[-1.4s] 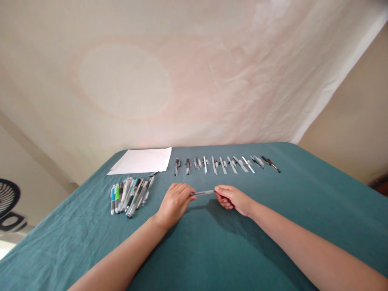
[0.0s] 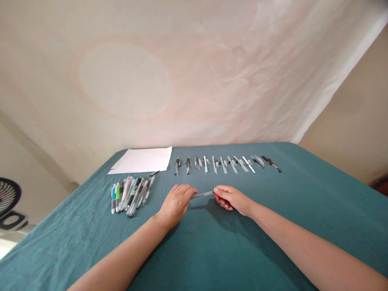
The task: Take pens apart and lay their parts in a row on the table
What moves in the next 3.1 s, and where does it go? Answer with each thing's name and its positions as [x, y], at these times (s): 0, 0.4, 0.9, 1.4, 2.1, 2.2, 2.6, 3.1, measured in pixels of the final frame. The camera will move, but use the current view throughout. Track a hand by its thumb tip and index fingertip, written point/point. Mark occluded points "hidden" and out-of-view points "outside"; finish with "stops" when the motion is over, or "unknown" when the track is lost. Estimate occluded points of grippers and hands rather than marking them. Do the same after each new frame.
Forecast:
thin red pen part: [223, 199] [223, 199] [220, 193] stops
right hand: [216, 190]/[220, 199] [216, 189]/[220, 200] [213, 195]/[211, 196] [214, 193]/[214, 199] [213, 194]/[213, 201] [213, 195]/[213, 201] [213, 196]/[213, 201] [215, 196]/[214, 197]

